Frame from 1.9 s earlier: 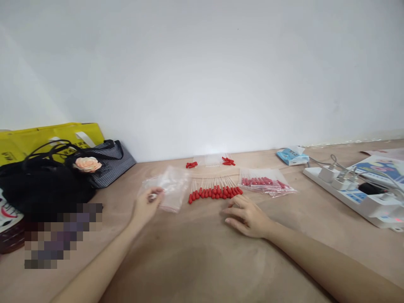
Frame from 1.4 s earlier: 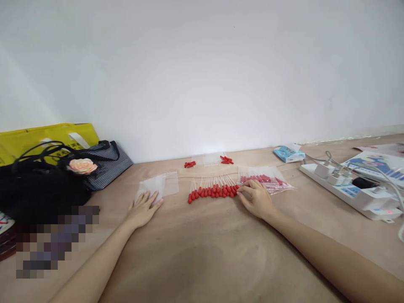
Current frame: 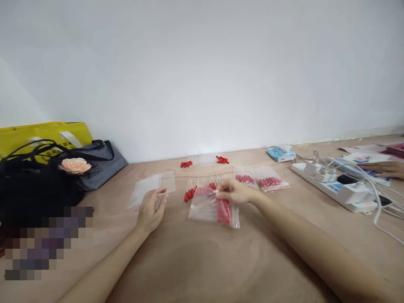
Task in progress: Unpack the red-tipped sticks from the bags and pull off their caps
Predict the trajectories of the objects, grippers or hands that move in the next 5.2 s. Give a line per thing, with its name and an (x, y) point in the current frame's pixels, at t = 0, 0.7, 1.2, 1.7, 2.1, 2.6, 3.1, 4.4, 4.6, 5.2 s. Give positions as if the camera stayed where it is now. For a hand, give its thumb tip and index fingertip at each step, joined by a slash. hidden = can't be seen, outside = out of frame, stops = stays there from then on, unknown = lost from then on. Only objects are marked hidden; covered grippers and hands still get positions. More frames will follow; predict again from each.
clear zip bag for red-tipped sticks: (213, 208) (209, 218) (207, 218) (207, 224) (208, 222) (207, 225) (203, 223) (205, 217) stops
left hand: (167, 196)/(167, 191) (213, 224)/(217, 216) (217, 223)/(220, 208) (215, 210)/(222, 214) (218, 209)/(219, 214) (217, 211)/(213, 217) (210, 208)/(210, 212) (207, 232)/(211, 210) stops
right hand: (216, 194)/(220, 195) (230, 215)/(228, 217) (226, 218)/(221, 219) (225, 215)/(221, 218) (224, 213)/(224, 218) (224, 213)/(225, 220) (225, 212)/(227, 218) (219, 220)/(218, 220) (221, 230)/(219, 217) (220, 230)/(219, 221)

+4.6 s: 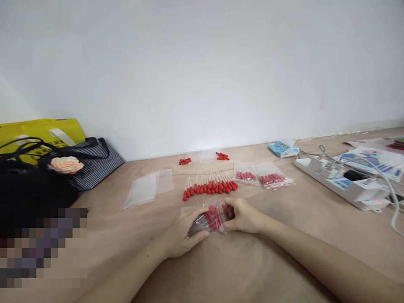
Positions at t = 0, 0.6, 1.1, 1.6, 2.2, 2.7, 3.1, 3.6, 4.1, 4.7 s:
bunch of red-tipped sticks: hidden (217, 219) (224, 214) (236, 205) (217, 193) (186, 184) (181, 189) (175, 194) (178, 181) (181, 183)
left hand: (206, 234)/(210, 211) (207, 232)/(212, 212) (206, 232)/(211, 214) (207, 232)/(212, 213) (212, 194)/(217, 196) (194, 178)/(192, 181) unknown
right hand: (221, 232)/(220, 218) (221, 232)/(220, 223) (230, 216)/(233, 209) (244, 202)/(248, 196) (225, 198)/(231, 198) (229, 204)/(228, 200) (231, 205)/(228, 205) (231, 208)/(227, 208) (230, 210)/(226, 209) (230, 212)/(226, 212)

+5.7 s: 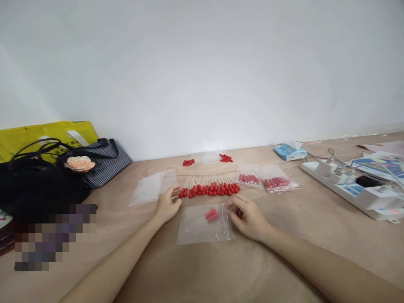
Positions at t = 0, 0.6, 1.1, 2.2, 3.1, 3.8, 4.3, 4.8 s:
bunch of red-tipped sticks: (206, 219) (206, 219) (209, 225) (236, 210) (202, 193) (188, 188) stops
left hand: (179, 200)/(182, 188) (201, 232)/(206, 213) (204, 240)/(210, 216) (203, 238)/(207, 213) (208, 189)/(206, 189) (196, 184)/(190, 180) (190, 181)/(187, 178) (213, 232)/(217, 211)
right hand: (232, 213)/(227, 211) (222, 225)/(222, 223) (217, 233)/(217, 220) (242, 214)/(244, 208) (225, 206)/(231, 205) (235, 205)/(236, 207) (234, 206)/(235, 210) (227, 240)/(217, 226)

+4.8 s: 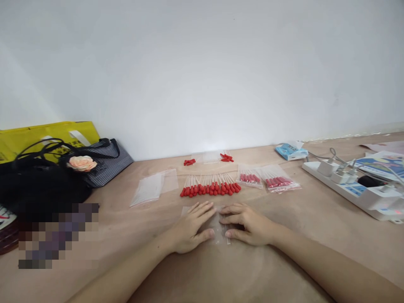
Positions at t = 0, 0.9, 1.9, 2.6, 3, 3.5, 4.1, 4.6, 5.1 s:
clear zip bag for red-tipped sticks: (210, 225) (139, 196) (132, 202) stops
clear zip bag for red-tipped sticks: (250, 176) (250, 176) hidden (226, 177) (201, 221) (196, 236) (194, 239) stops
left hand: (214, 231)/(218, 210) (141, 190)/(130, 190) (173, 204)/(174, 199) (175, 203)/(179, 196) (198, 219)/(202, 204) (211, 220)/(218, 210) (211, 218)/(220, 221) (215, 224)/(219, 226) (214, 220)/(218, 226)
right hand: (227, 239)/(218, 226) (228, 229)/(223, 226) unknown

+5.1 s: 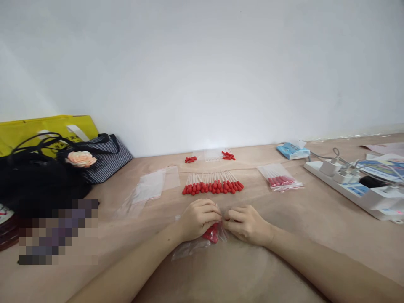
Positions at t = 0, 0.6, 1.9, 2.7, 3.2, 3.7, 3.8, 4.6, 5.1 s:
clear zip bag for red-tipped sticks: (201, 237) (202, 232) (207, 223) (207, 223) (209, 223) (211, 223) stops
bunch of red-tipped sticks: hidden hidden hidden (215, 220) (220, 214) (252, 173) (250, 171) (240, 181) (241, 182)
left hand: (218, 218)/(222, 224) (213, 214)/(218, 220) (208, 225)/(212, 212) (206, 226)/(213, 214) (206, 223)/(212, 218) (205, 224)/(213, 218) (205, 224)/(213, 218) (204, 225)/(212, 217) (205, 222)/(210, 215)
right hand: (225, 223)/(226, 228) (227, 223)/(227, 229) (223, 231)/(217, 220) (222, 230)/(219, 225) (225, 224)/(224, 212) (258, 175)/(258, 175) (254, 174)/(255, 173) (237, 186)/(238, 180) (242, 182)/(240, 182)

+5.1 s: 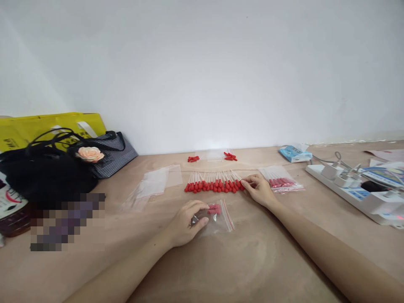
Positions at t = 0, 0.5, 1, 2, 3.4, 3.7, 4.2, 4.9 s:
clear zip bag for red-tipped sticks: (213, 218) (213, 219) (214, 222) (214, 222) (211, 226) (207, 227) (182, 191) (154, 182)
bunch of red-tipped sticks: (211, 210) (211, 210) (214, 216) (236, 203) (242, 181) stops
left hand: (206, 218)/(211, 211) (206, 219)/(211, 210) (208, 224)/(214, 213) (208, 225)/(212, 214) (205, 217)/(206, 210) (202, 220)/(199, 215) (178, 188)/(171, 190) (158, 191)/(158, 183)
right hand: (243, 181)/(241, 182) (224, 215)/(224, 215) (221, 222)/(224, 216) (240, 207)/(242, 201) (242, 187)/(240, 183) (246, 181)/(242, 180) (249, 184)/(247, 185) (251, 182)/(249, 184)

